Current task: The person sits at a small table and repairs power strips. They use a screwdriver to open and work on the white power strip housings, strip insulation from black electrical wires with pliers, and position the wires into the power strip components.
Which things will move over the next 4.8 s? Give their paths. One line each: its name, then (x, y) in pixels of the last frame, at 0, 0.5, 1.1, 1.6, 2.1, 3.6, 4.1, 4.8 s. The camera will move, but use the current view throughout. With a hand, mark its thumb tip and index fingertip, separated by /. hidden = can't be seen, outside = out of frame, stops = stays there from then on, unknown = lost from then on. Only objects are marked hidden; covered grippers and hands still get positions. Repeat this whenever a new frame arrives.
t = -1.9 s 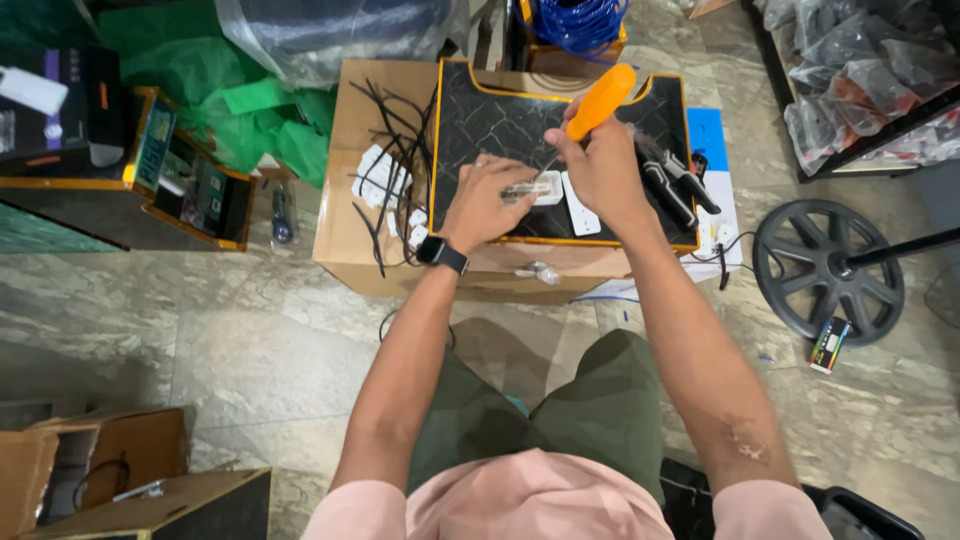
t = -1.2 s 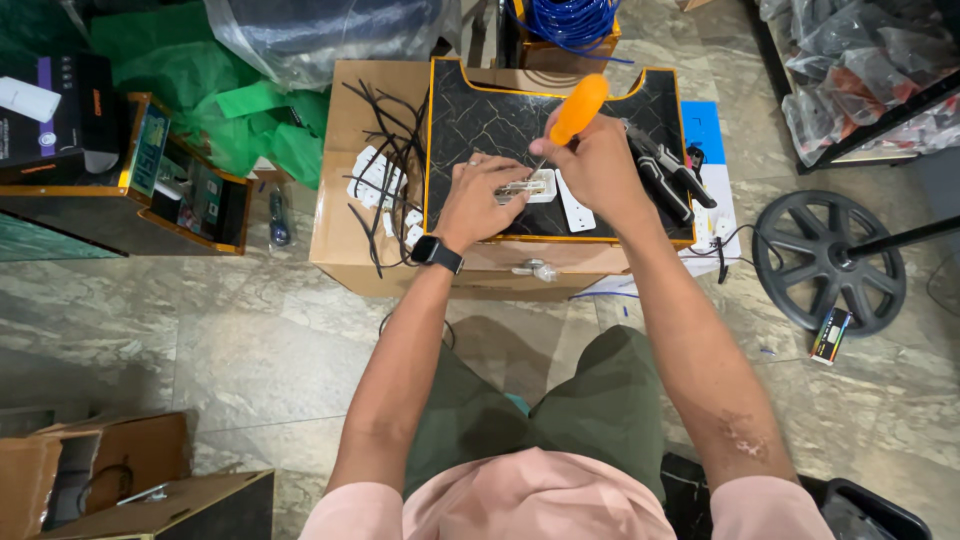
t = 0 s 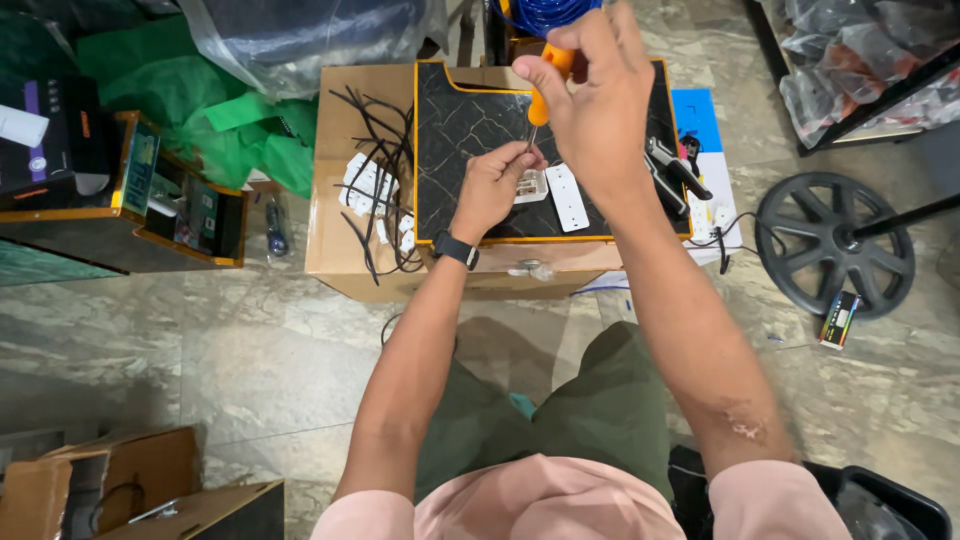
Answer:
orange-handled screwdriver: (545, 93) (553, 95) (565, 92) (568, 86) (560, 93) (562, 80) (592, 92) (702, 75)
left hand: (530, 156)/(537, 158) (536, 158)/(539, 151) (546, 160)/(530, 159) (532, 156)/(537, 147) (543, 157)/(542, 145) (543, 150)/(542, 141) (547, 158)/(537, 151) (563, 164)/(566, 156)
right hand: (521, 56)/(558, 40) (534, 53)/(565, 30) (524, 127)/(552, 95) (549, 123)/(553, 97) (537, 132)/(542, 106) (540, 129)/(547, 102) (548, 121)/(551, 115) (632, 101)/(634, 100)

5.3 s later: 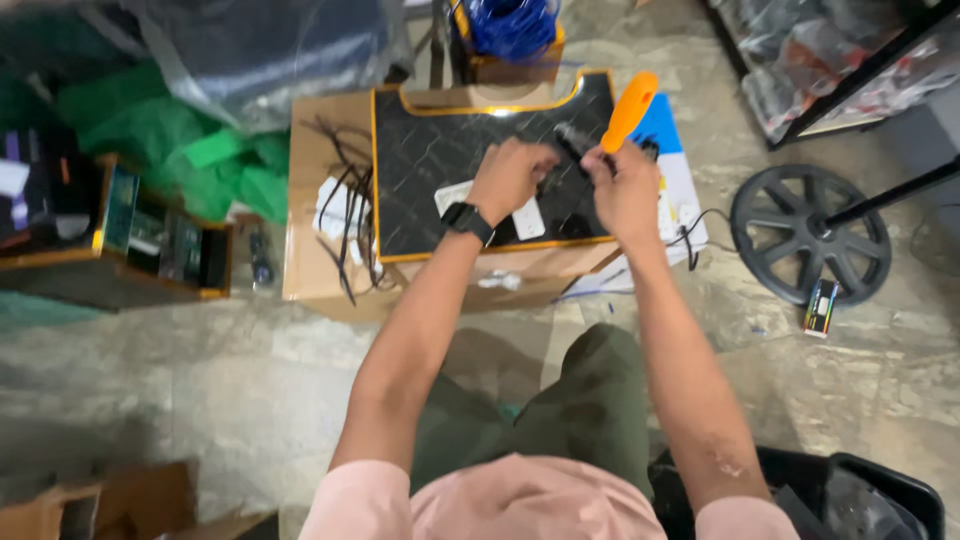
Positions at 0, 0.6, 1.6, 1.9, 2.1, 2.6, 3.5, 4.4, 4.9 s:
orange-handled screwdriver: (619, 132) (622, 151) (457, 177) stops
open white power strip housing: (468, 197) (472, 200) (396, 155) (380, 163) (401, 157) (411, 143) (402, 155) stops
black and grey pliers: (579, 148) (579, 148) (579, 148) (579, 148) (579, 148) (526, 151) (312, 242) (265, 242) (266, 231)
left hand: (540, 174)/(554, 163) (469, 193)/(461, 166) (419, 172)/(392, 146) (408, 164)/(387, 153) (429, 156)/(411, 142) (396, 136)/(426, 124) (384, 143)/(420, 136) (392, 147)/(428, 139) (387, 144)/(431, 148)
right hand: (590, 160)/(596, 156) (591, 164)/(594, 165) (483, 226)/(487, 212) (478, 231)/(495, 224) (542, 190)/(555, 172) (590, 180)/(602, 165) (476, 253)/(470, 253) (455, 255)/(462, 256) (451, 252)/(468, 259)

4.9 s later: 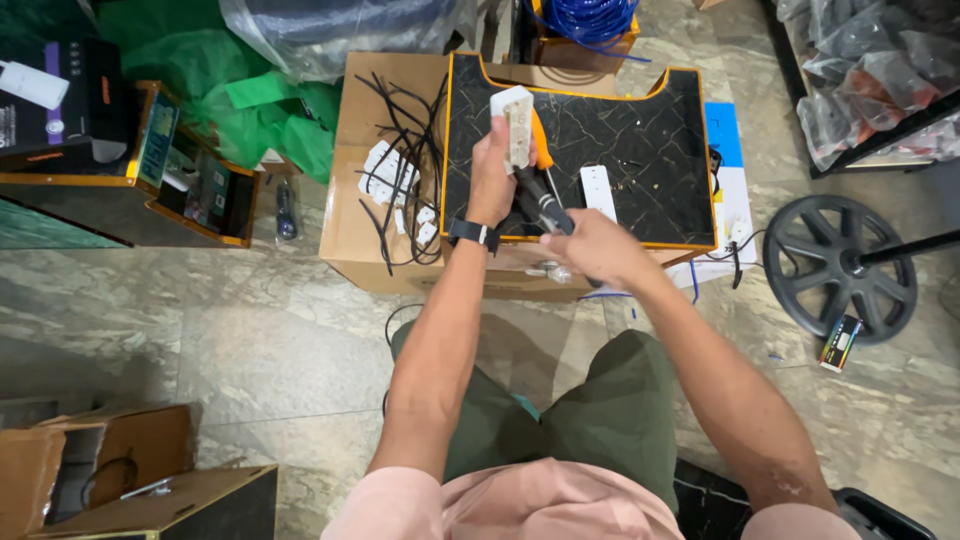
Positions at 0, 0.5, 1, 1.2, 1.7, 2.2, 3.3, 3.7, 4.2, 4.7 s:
open white power strip housing: (513, 127) (479, 129) (492, 128) (494, 128) (496, 128) (490, 128) (495, 123) (501, 122) (519, 143) (510, 169)
black and grey pliers: (549, 210) (528, 224) (531, 220) (532, 218) (533, 219) (533, 217) (650, 166) (673, 159) (682, 163) (682, 163)
left hand: (494, 117)/(531, 127) (447, 115)/(501, 118) (465, 115)/(513, 115) (469, 115)/(515, 117) (474, 115)/(517, 118) (458, 108)/(510, 121) (466, 101)/(517, 98) (476, 97)/(523, 94) (507, 120)/(512, 106) (508, 143)/(497, 124)
right hand: (541, 241)/(558, 251) (522, 253)/(520, 254) (529, 253)/(524, 246) (530, 251)/(527, 248) (531, 257)/(528, 249) (542, 259)/(537, 259) (657, 192)/(658, 171) (657, 180)/(682, 169) (665, 173)/(688, 166) (669, 174)/(692, 166)

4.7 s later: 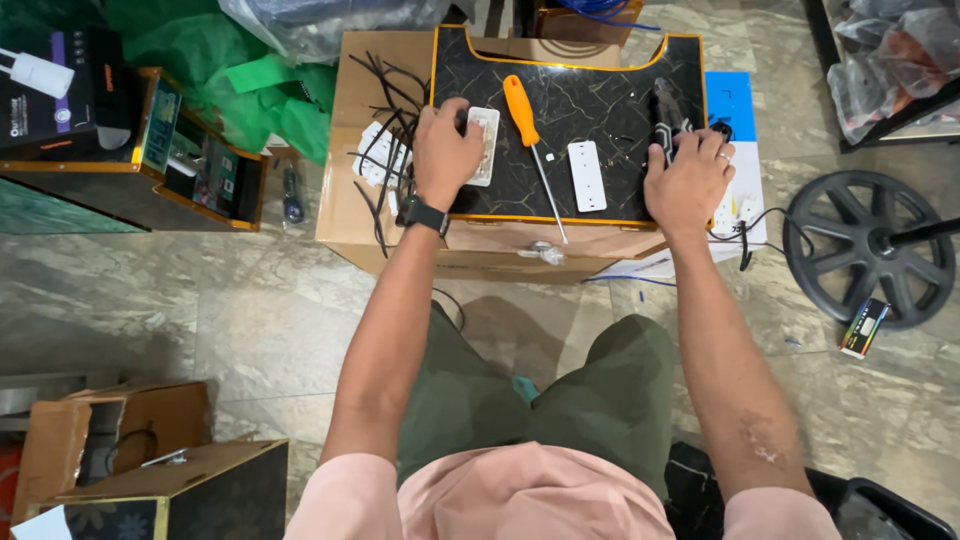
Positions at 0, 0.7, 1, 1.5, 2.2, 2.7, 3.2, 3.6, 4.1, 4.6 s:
open white power strip housing: (478, 145) (477, 146) (477, 146) (485, 145) (473, 139) (473, 138) (462, 139) (457, 132) (474, 140) (479, 146)
black electrical wire: (454, 303) (454, 303) (454, 303) (454, 303) (454, 303) (454, 303) (454, 303) (431, 320) (417, 308) (395, 285)
left hand: (474, 119)/(464, 98) (434, 137)/(436, 128) (431, 140)/(425, 124) (413, 148)/(416, 138) (375, 193)/(373, 188) (363, 249)/(358, 251) (414, 319)/(407, 300) (430, 305)/(429, 298) (427, 271)/(428, 271) (386, 239)/(371, 232)
right hand: (651, 147)/(675, 138) (654, 150)/(673, 140) (654, 147)/(674, 133) (499, 180)/(483, 147) (485, 163)/(471, 142) (476, 150)/(482, 121) (450, 161)/(451, 128) (444, 167)/(439, 122) (455, 172)/(464, 131) (458, 172)/(474, 137)

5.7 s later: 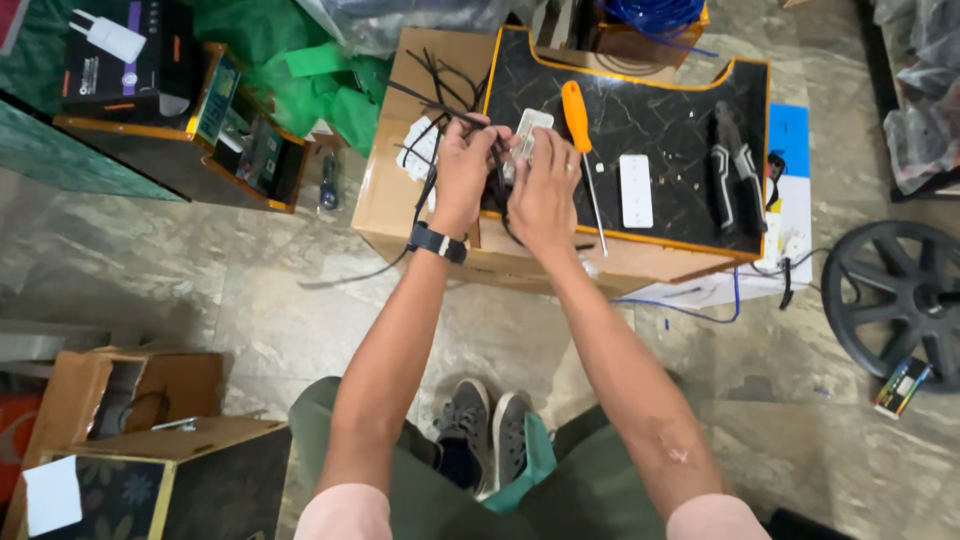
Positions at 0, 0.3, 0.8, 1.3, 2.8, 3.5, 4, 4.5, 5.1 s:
black electrical wire: (477, 150) (484, 110) (502, 113) (498, 119) (526, 111) (525, 120) (577, 125) (638, 207) (617, 207)
left hand: (491, 128)/(487, 117) (498, 108)/(495, 100) (501, 105)/(499, 99) (492, 86)/(493, 86) (513, 92)/(516, 101) (518, 98)/(521, 108) (475, 98)/(493, 98) (638, 181)/(643, 173) (611, 189)/(612, 187)
right hand: (521, 163)/(537, 127) (525, 172)/(544, 130) (543, 167)/(552, 137) (526, 174)/(539, 171) (655, 163)/(667, 130) (539, 126)/(539, 114) (682, 102)/(690, 91) (641, 186)/(646, 173) (617, 198)/(623, 180)

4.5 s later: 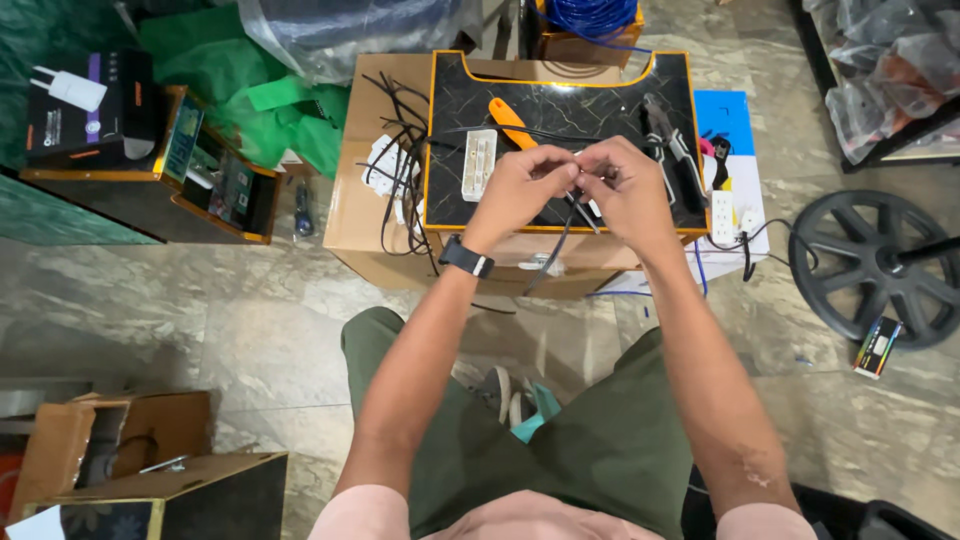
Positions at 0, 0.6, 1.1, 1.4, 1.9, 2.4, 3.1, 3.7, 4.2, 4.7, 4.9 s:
black electrical wire: (574, 195) (556, 196) (542, 193) (544, 194) (545, 195) (542, 197) (542, 198) (535, 188) (531, 189) (535, 186) (521, 176)
left hand: (574, 171)/(578, 164) (552, 182)/(553, 180) (539, 182)/(538, 180) (543, 185)/(540, 180) (540, 182)/(540, 178) (539, 182)/(538, 180) (536, 185)/(537, 183) (531, 172)/(533, 180) (515, 164)/(520, 173) (532, 176)/(534, 180) (515, 167)/(518, 176)
right hand: (578, 176)/(580, 163) (557, 189)/(560, 172) (548, 188)/(548, 172) (553, 188)/(550, 173) (557, 185)/(554, 179) (557, 196)/(554, 191) (550, 186)/(552, 179) (547, 192)/(542, 182) (558, 201)/(571, 205) (552, 183)/(555, 170) (534, 190)/(536, 180)

